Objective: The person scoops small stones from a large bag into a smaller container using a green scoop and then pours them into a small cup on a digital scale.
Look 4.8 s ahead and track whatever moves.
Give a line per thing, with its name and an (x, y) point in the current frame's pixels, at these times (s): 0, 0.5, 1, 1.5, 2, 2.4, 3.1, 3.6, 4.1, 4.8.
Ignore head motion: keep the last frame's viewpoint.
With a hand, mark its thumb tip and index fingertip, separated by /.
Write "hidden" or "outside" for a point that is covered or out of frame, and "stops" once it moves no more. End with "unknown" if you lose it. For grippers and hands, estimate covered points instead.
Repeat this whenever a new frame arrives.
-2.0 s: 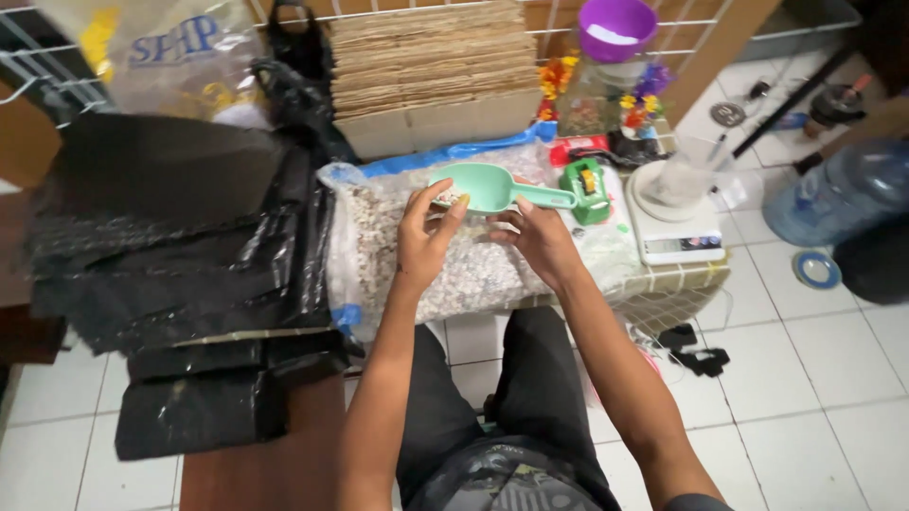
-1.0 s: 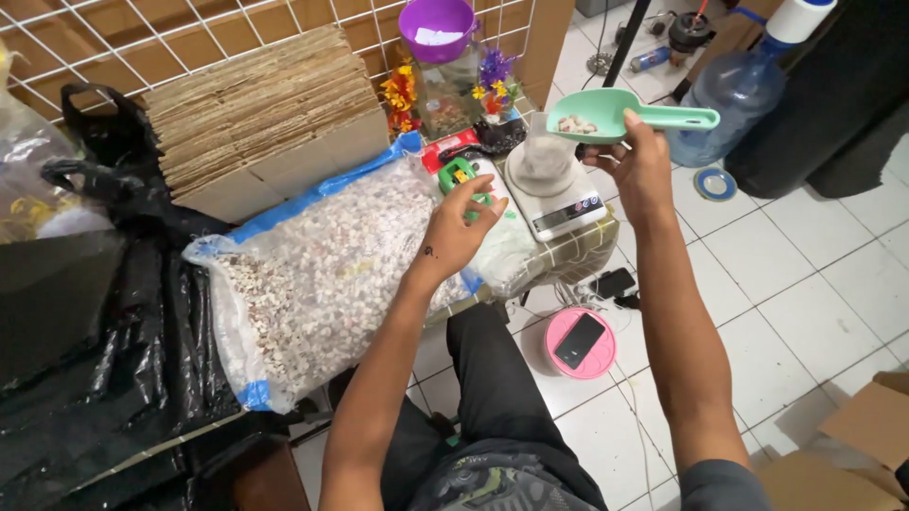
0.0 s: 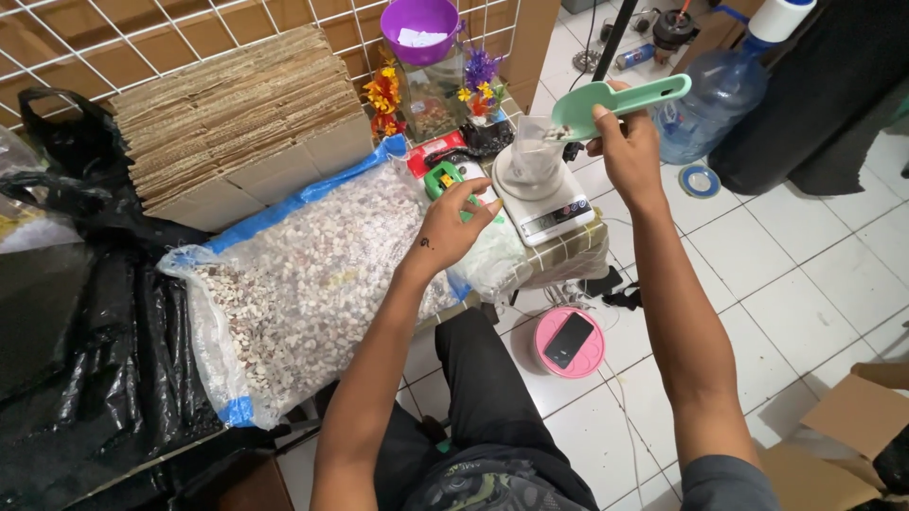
green plastic scoop: (608, 105) (606, 106) (574, 113) (473, 153) (274, 266) (229, 295) (219, 299) (240, 279) (298, 246) (484, 164)
left hand: (498, 202)/(492, 180) (492, 202)/(490, 183) (465, 205)/(468, 192) (316, 243)/(311, 226) (217, 316)/(219, 300) (192, 323)/(203, 307) (189, 314)/(200, 303) (174, 322)/(189, 290) (201, 301)/(235, 271) (352, 238)/(366, 227)
right hand: (601, 108)/(607, 86) (601, 108)/(605, 83) (572, 129)/(564, 90) (465, 161)/(467, 119) (270, 264)/(267, 240) (222, 309)/(211, 277) (208, 330)/(211, 309) (222, 282)/(241, 276) (302, 243)/(299, 253) (497, 158)/(482, 169)

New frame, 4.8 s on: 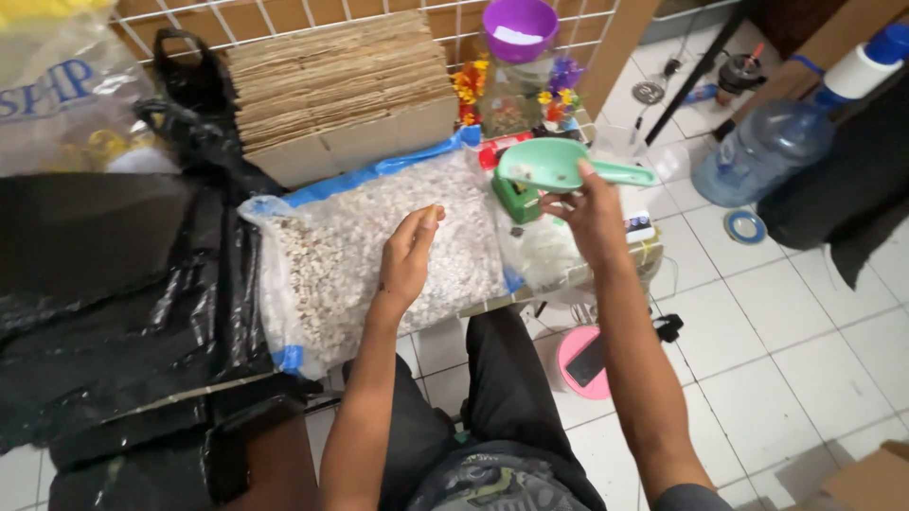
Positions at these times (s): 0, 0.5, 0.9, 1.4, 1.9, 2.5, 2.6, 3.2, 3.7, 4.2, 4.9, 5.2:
green plastic scoop: (565, 166) (699, 130) (668, 118) (598, 144) (431, 205) (306, 240) (299, 242) (295, 247) (305, 240) (357, 215) (442, 199) (478, 198)
left hand: (433, 214)/(443, 207) (528, 213)/(517, 202) (523, 221)/(517, 206) (450, 217)/(447, 201) (325, 248)/(321, 236) (263, 266)/(275, 253) (266, 265)/(273, 253) (258, 259)/(274, 250) (260, 262)/(275, 245) (281, 244)/(283, 223) (358, 224)/(378, 204) (403, 211)/(427, 205)
right hand: (581, 162)/(562, 171) (697, 122)/(696, 116) (660, 128)/(666, 106) (591, 141)/(594, 121) (431, 204)/(425, 181) (296, 257)/(295, 225) (289, 261)/(288, 227) (292, 272)/(281, 243) (295, 247)/(301, 238) (362, 214)/(363, 219) (452, 198)/(443, 201) (489, 198)/(477, 202)

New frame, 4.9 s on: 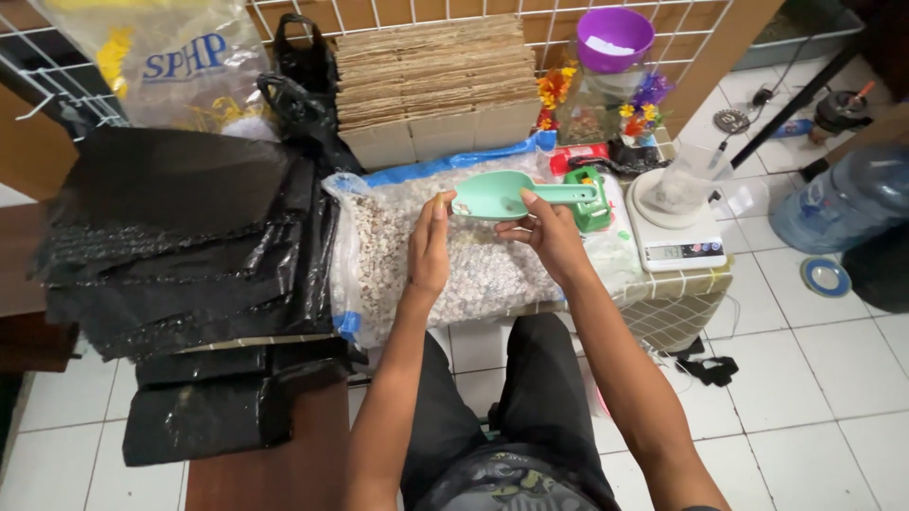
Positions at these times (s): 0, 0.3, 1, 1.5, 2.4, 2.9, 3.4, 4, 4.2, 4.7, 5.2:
green plastic scoop: (514, 196) (551, 199) (778, 167) (770, 152) (653, 162) (436, 203) (378, 224) (380, 215) (392, 205) (435, 209) (501, 214)
left hand: (436, 206)/(454, 192) (479, 200)/(500, 199) (576, 212)/(568, 207) (571, 234)/(566, 224) (462, 210)/(463, 199) (364, 236)/(370, 229) (338, 235)/(347, 229) (331, 229)/(347, 218) (332, 227)/(343, 205) (370, 232)/(375, 214) (427, 229)/(448, 214)
right hand: (525, 196)/(514, 198) (562, 200)/(548, 204) (783, 164)/(771, 163) (764, 165)/(772, 124) (651, 160)/(662, 134) (431, 201)/(432, 185) (367, 237)/(370, 209) (372, 217)/(378, 213) (390, 204)/(393, 209) (439, 205)/(436, 208) (506, 208)/(499, 213)

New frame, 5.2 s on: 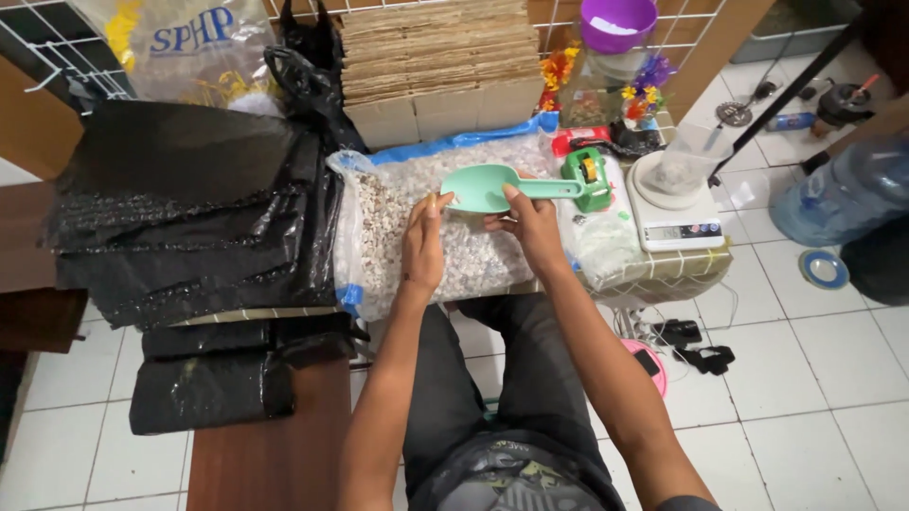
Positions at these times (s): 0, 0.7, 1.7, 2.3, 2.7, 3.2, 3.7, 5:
green plastic scoop: (503, 189) (560, 198) (802, 142) (754, 124) (714, 128) (530, 162) (400, 182) (389, 182)
left hand: (430, 202)/(451, 189) (489, 214)/(501, 196) (666, 202)/(663, 173) (683, 185)/(682, 146) (625, 163)/(624, 139) (464, 171)/(456, 155) (357, 198)/(363, 192) (329, 193)/(345, 190)
right hand: (508, 183)/(501, 189) (566, 197)/(559, 186) (803, 135)/(807, 126) (741, 133)/(753, 99) (713, 125)/(720, 109) (532, 160)/(533, 142) (390, 184)/(393, 174) (370, 189)/(381, 166)

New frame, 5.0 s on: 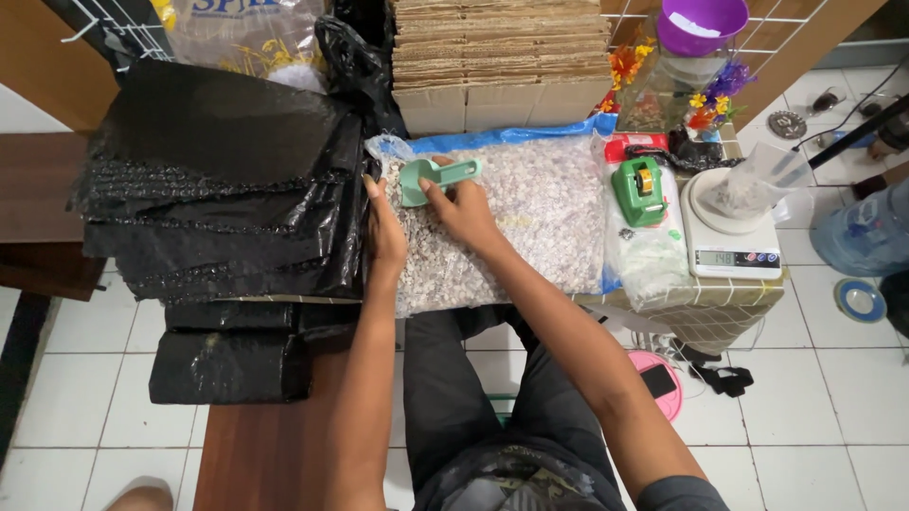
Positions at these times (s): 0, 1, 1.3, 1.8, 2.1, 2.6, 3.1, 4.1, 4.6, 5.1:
green plastic scoop: (433, 177) (441, 174) (454, 169) (489, 166) (555, 168) (821, 177) (869, 152) (684, 161) (830, 159) (817, 168)
left hand: (369, 183)/(384, 179) (381, 173)/(395, 168) (386, 171)/(403, 160) (404, 161)/(424, 142) (454, 165)/(471, 145) (624, 204)/(617, 186) (636, 209)/(630, 190) (561, 201)/(554, 185) (694, 202)/(689, 181) (732, 199)/(727, 175)
right hand: (414, 184)/(426, 159) (431, 169)/(436, 176) (449, 163)/(451, 170) (488, 161)/(481, 167) (560, 170)/(553, 162) (827, 177)/(818, 169) (856, 163)/(872, 119) (663, 160)/(689, 126) (823, 164)/(836, 136) (809, 168)/(819, 149)

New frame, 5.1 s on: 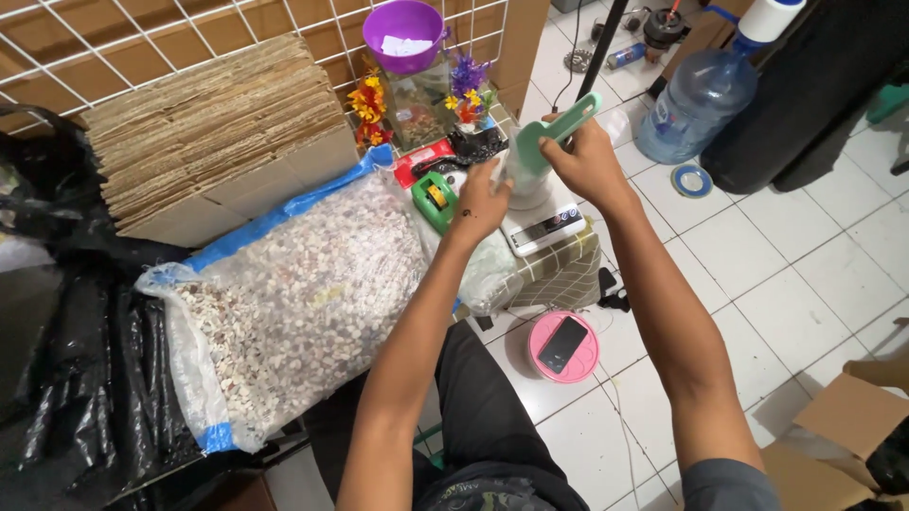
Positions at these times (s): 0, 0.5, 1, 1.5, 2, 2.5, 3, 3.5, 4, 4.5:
green plastic scoop: (548, 136) (598, 96) (573, 112) (563, 118) (550, 130) (549, 131) (564, 111) (597, 89) (556, 122) (572, 100)
small clear plastic bag of stones: (525, 176) (528, 158) (526, 161) (527, 164) (529, 164) (531, 165) (530, 159) (526, 158) (528, 158) (532, 142)
left hand: (509, 183)/(499, 161) (516, 152)/(506, 134) (496, 138)/(503, 143) (509, 149)/(507, 138) (515, 161)/(514, 143) (522, 155)/(524, 142) (519, 140)/(516, 138) (508, 152)/(508, 143) (514, 155)/(508, 137) (505, 129)/(511, 111)
right hand: (541, 140)/(543, 119) (588, 118)/(576, 96) (559, 135)/(561, 122) (549, 145)/(553, 132) (553, 149)/(548, 138) (543, 149)/(545, 138) (547, 121)/(564, 123) (570, 92)/(573, 105) (547, 151)/(554, 132) (570, 127)/(560, 120)

